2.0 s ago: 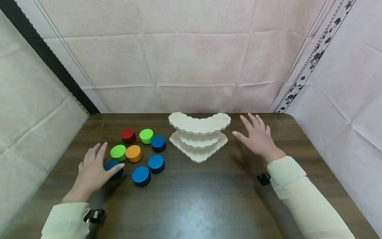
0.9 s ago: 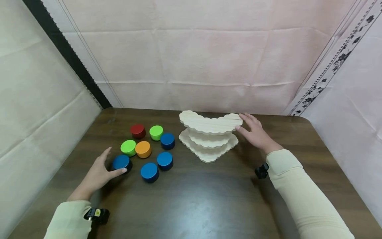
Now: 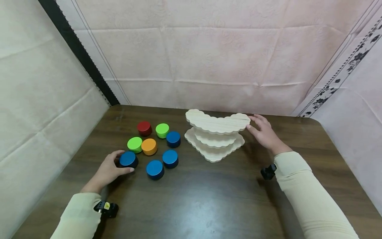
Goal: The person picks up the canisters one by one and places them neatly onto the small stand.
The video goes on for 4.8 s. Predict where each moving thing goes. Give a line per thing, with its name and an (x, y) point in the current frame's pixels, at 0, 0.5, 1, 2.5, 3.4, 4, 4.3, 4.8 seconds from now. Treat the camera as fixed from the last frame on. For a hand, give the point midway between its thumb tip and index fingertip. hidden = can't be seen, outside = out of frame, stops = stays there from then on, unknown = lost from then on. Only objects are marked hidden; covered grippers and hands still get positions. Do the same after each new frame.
blue round canister: (128, 161) (128, 160) (129, 160) (140, 144) (169, 127) (189, 114) (200, 108) (218, 108)
left hand: (128, 160) (127, 161) (127, 162) (138, 145) (167, 130) (188, 116) (199, 111) (217, 111)

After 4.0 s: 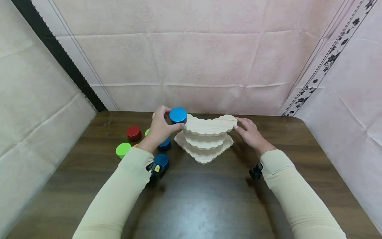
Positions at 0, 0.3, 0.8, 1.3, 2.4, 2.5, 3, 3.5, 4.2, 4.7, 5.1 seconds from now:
blue round canister: (178, 116) (189, 110) (206, 110) (214, 112) (227, 117) stops
left hand: (177, 118) (187, 113) (205, 113) (213, 114) (225, 118) (226, 118) (227, 119) (225, 119) (200, 113) (171, 115) (153, 120)

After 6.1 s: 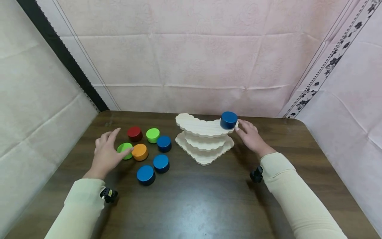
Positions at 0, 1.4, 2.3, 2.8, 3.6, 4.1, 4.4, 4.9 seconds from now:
green round canister: (125, 151) (125, 151) (124, 150) (123, 144) (133, 135) (145, 132) (154, 130) (173, 126)
left hand: (125, 138) (124, 151) (123, 151) (121, 145) (131, 136) (143, 133) (152, 131) (172, 126)

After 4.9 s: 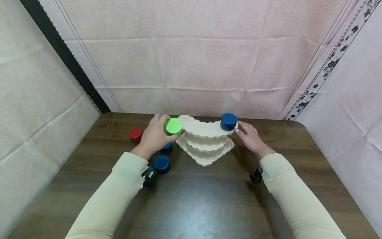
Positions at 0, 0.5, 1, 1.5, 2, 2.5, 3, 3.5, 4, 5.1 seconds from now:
green round canister: (174, 127) (189, 123) (202, 125) (210, 124) (213, 124) stops
left hand: (173, 128) (188, 124) (201, 126) (208, 125) (211, 125) (213, 125) (213, 125) (206, 122) (189, 117) (154, 142)

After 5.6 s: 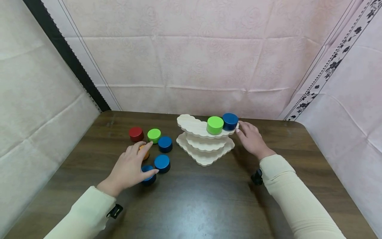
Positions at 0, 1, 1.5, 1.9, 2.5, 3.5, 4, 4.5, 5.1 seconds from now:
blue round canister: (147, 175) (147, 175) (147, 174) (147, 174) (148, 173) (146, 164) (150, 153) (162, 142) (176, 132)
left hand: (153, 156) (147, 174) (147, 175) (146, 175) (147, 174) (145, 164) (149, 155) (161, 144) (176, 134)

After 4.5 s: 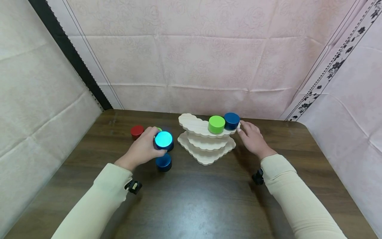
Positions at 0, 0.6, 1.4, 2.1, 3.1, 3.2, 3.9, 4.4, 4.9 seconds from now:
blue round canister: (164, 141) (178, 131) (193, 123) (199, 123) stops
left hand: (163, 142) (177, 133) (191, 125) (196, 124) (197, 123) (197, 123) (178, 116) (157, 116) (142, 125)

